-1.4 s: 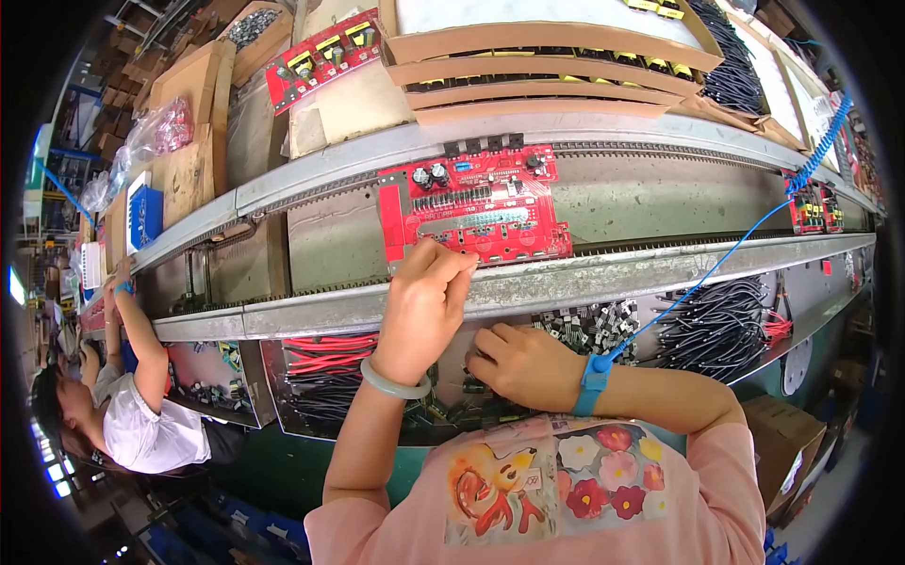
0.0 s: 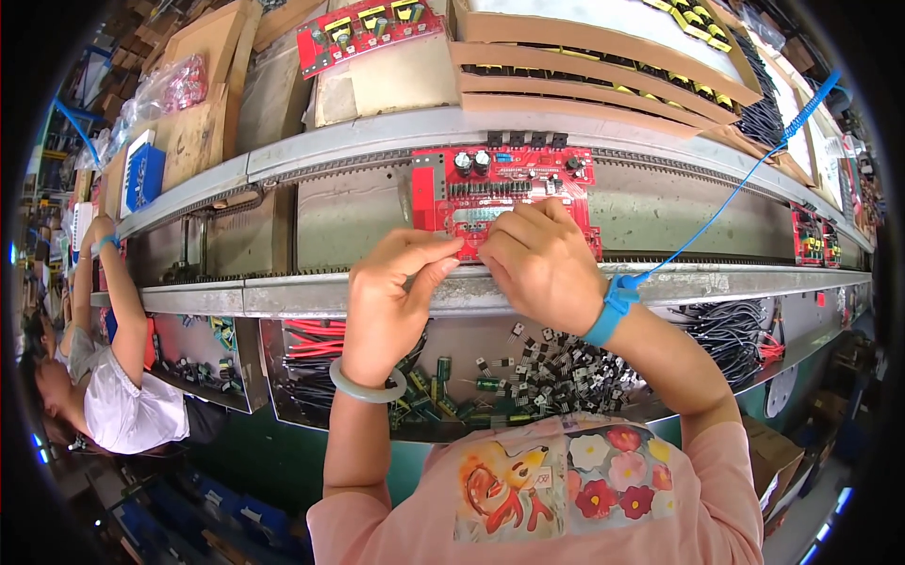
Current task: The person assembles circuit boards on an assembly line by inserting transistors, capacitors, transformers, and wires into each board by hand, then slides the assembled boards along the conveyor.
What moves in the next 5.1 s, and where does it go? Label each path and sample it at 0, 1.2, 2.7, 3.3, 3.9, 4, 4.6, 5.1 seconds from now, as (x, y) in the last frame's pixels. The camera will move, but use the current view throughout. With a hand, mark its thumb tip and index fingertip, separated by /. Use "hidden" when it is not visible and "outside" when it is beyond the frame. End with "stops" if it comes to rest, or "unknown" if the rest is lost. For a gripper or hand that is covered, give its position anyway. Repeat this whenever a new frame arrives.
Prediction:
green cylindrical capacitor: hidden hidden hidden hidden hidden (517, 396) (602, 254) (591, 230)
green cylindrical capacitor: hidden hidden hidden hidden (418, 372) (420, 378) (441, 385) (453, 376)
green cylindrical capacitor: hidden hidden hidden hidden hidden hidden (634, 263) (618, 235)
left hand: (446, 260)/(455, 238) (452, 268)/(462, 266) (443, 279)/(459, 257) (442, 385)/(454, 364) (410, 376)/(436, 354) (411, 382)/(439, 366) (442, 399)/(437, 377) (458, 392)/(464, 364)
right hand: (497, 256)/(495, 256) (499, 264)/(496, 259) (514, 322)/(511, 306) (508, 375)/(499, 361) (504, 407)/(499, 394) (514, 405)/(505, 384) (606, 267)/(603, 243) (591, 236)/(591, 221)

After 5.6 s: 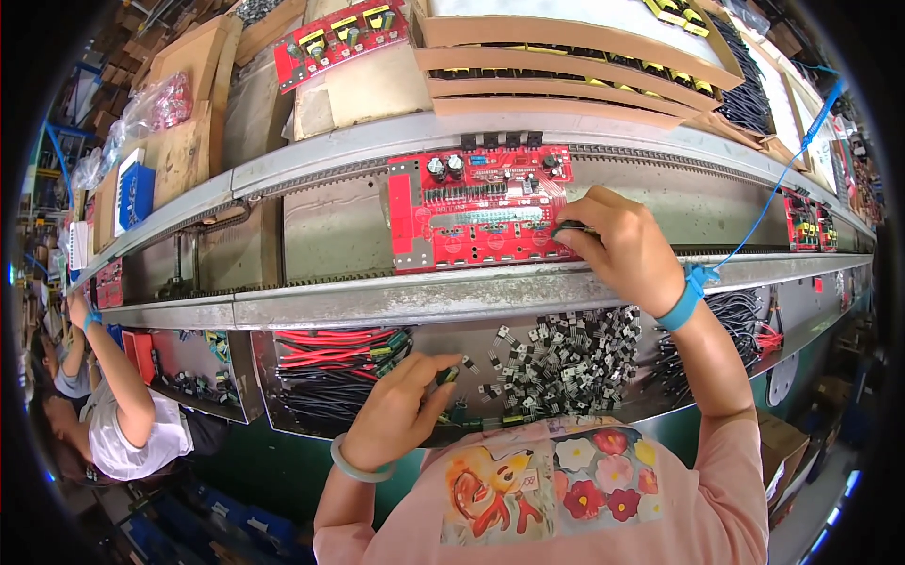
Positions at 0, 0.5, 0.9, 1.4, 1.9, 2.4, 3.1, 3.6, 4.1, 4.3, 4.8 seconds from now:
green cylindrical capacitor: (568, 227) (559, 224) (552, 221) (543, 218) (542, 218) (546, 219) (542, 221) (539, 224) (546, 237) stops
green cylindrical capacitor: (445, 379) (450, 377) (454, 376) (453, 376) (455, 375) (455, 375) (455, 350) (480, 233) stops
green cylindrical capacitor: hidden hidden hidden (577, 210) (577, 211) (569, 211) hidden hidden (605, 225) (601, 211) (608, 228)
right hand: (568, 235)/(568, 218) (557, 244)/(557, 227) (556, 243)/(558, 225) (552, 224)/(558, 206) (553, 229)/(549, 209) (556, 231)/(546, 213) (550, 242)/(550, 233) (544, 233)/(542, 220) (575, 221)/(570, 209) (581, 215)/(582, 197) (586, 230)/(588, 211)

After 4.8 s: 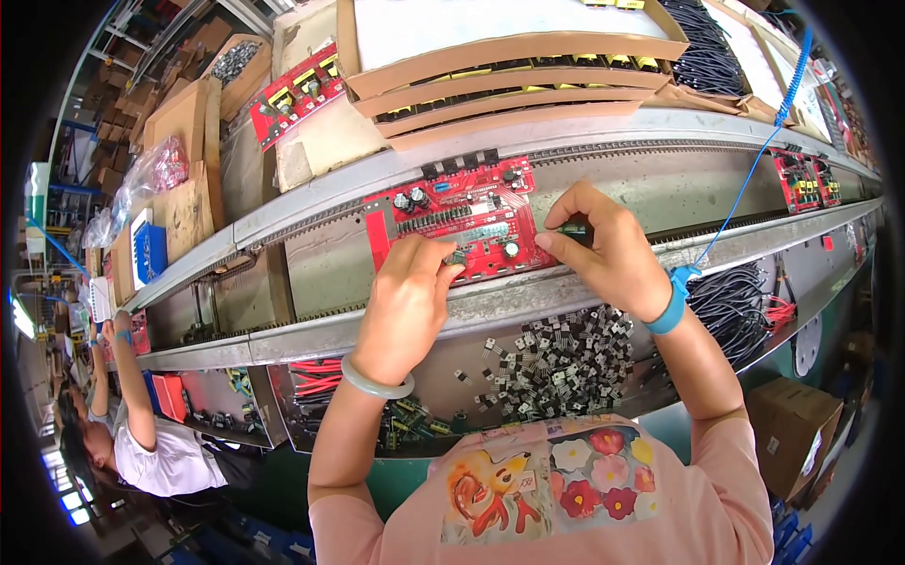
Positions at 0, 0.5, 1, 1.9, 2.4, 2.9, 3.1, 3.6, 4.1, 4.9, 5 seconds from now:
green cylindrical capacitor: (571, 230) (524, 243) (444, 256) (430, 259) hidden hidden hidden hidden hidden hidden hidden
green cylindrical capacitor: hidden hidden (354, 278) (369, 274) (374, 275) (400, 244) (402, 244) (408, 245) hidden hidden hidden
left hand: (451, 272)/(448, 252) (439, 274)/(461, 241) (371, 283)/(354, 251) (377, 285)/(367, 254) (379, 284)/(368, 256) (404, 255)/(402, 233) (407, 248)/(399, 228) (412, 255)/(403, 236) (414, 251)/(413, 237) stops
right hand: (549, 236)/(549, 217) (535, 257)/(524, 232) (458, 262)/(447, 246) (437, 265)/(447, 254) (443, 276)/(442, 263) (470, 271)/(471, 258) (466, 275)/(469, 259) stops

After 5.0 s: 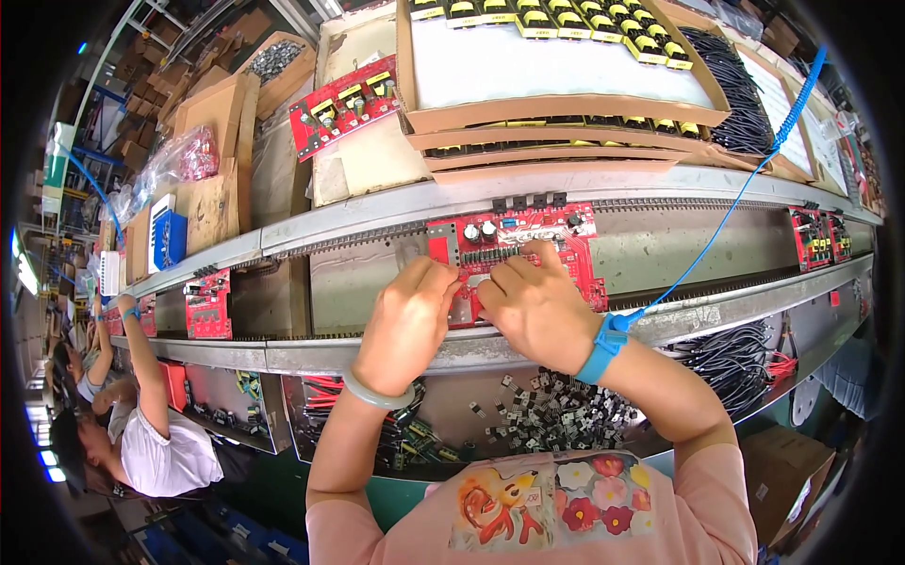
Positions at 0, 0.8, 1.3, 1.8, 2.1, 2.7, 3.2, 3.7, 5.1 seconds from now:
yellow and black transformer: hidden hidden hidden (458, 14) (455, 12) (450, 236) (488, 276) (491, 277) (483, 277)
yellow and black transformer: hidden hidden hidden hidden hidden outside outside (572, 16) (541, 266)
yellow and black transformer: hidden hidden hidden (559, 18) (563, 24) (589, 9) (630, 66) (617, 77) hidden
left hand: (450, 287)/(450, 276) (443, 299)/(468, 269) (430, 214)/(440, 190) (455, 36)/(465, 6) (433, 28)/outside (429, 246)/(443, 201) (472, 293)/(488, 259) (470, 296)/(488, 265) (481, 300)/(498, 266)
right hand: (489, 310)/(495, 299) (486, 302)/(487, 280) (555, 48)/(507, 37) (578, 32)/outside (577, 33)/outside outside outside (561, 18)/outside (565, 279)/(541, 253)

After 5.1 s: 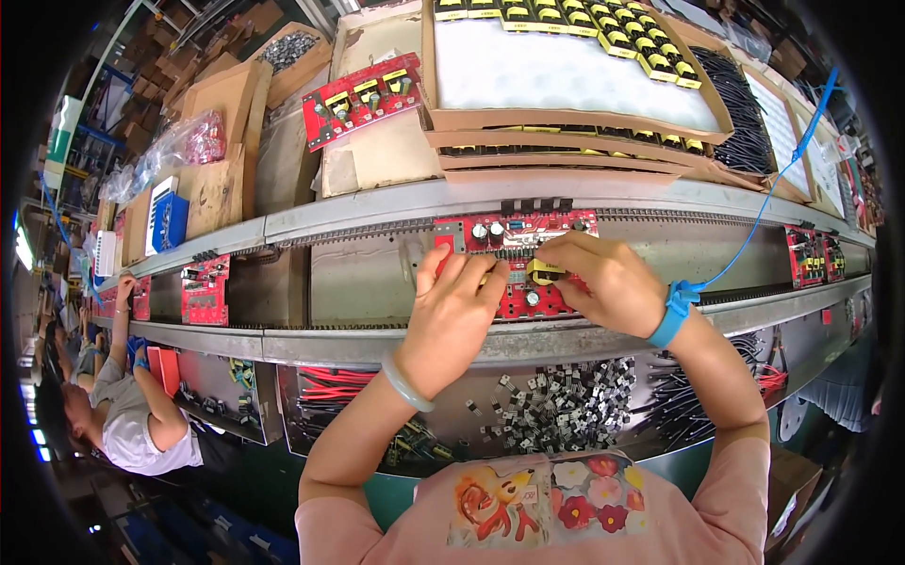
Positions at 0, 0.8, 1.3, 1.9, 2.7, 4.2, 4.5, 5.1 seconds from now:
yellow and black transformer: hidden hidden hidden (589, 295) (595, 247) (573, 269) stops
short black wire: hidden hidden hidden hidden hidden (381, 306) (450, 297) (479, 311)
left hand: (485, 299)/(503, 267) (478, 303)/(501, 264) (486, 303)/(502, 263) (533, 331)/(536, 273) (448, 349)/(438, 307) (384, 335)/(393, 315) (467, 312)/(461, 296) (487, 313)/(489, 309)
right hand: (568, 283)/(546, 256) (557, 289)/(535, 272) (557, 284)/(537, 267) (598, 189)/(555, 217) (610, 272)/(599, 231) (727, 372)/(725, 363) (725, 375)/(724, 370) (749, 354)/(749, 349)

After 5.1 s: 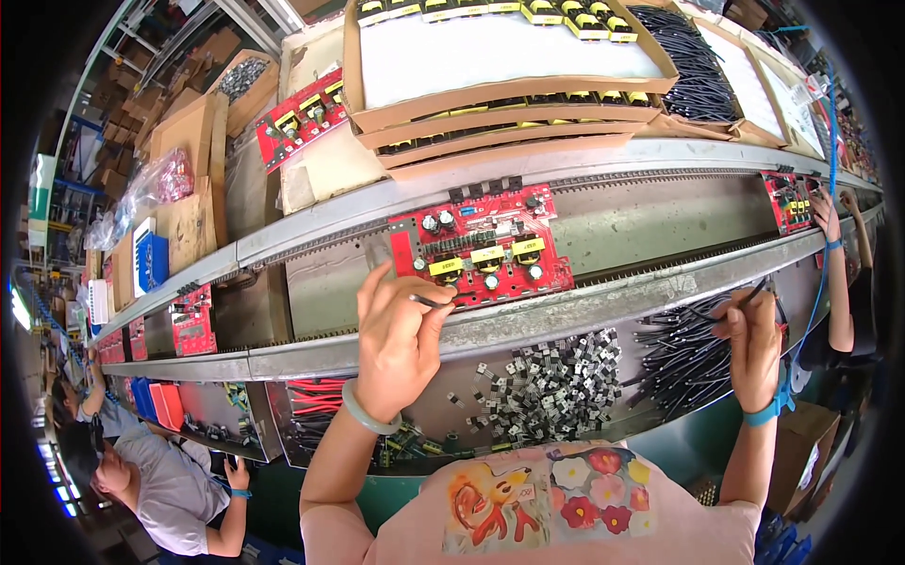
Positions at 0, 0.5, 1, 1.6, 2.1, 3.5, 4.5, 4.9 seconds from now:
short black wire: (436, 304) (448, 293) (446, 297) (431, 269) (423, 263) (425, 260) (459, 259) (459, 259)
short black wire: (735, 308) (605, 297) (560, 253) hidden hidden (486, 361) (464, 378) (466, 370)
left hand: (444, 304)/(443, 300) (447, 304)/(450, 301) (453, 304)/(445, 297) (399, 249)/(412, 227) (411, 231)/(415, 223) (386, 243)/(389, 225) (432, 384)/(439, 371) (425, 380)/(439, 361)
right hand: (736, 308)/(736, 303) (613, 300)/(609, 283) (554, 269)/(555, 253) (475, 265)/(474, 248) (471, 263)/(469, 246) (461, 281)/(438, 248) (501, 393)/(496, 380) (490, 397)/(491, 372)

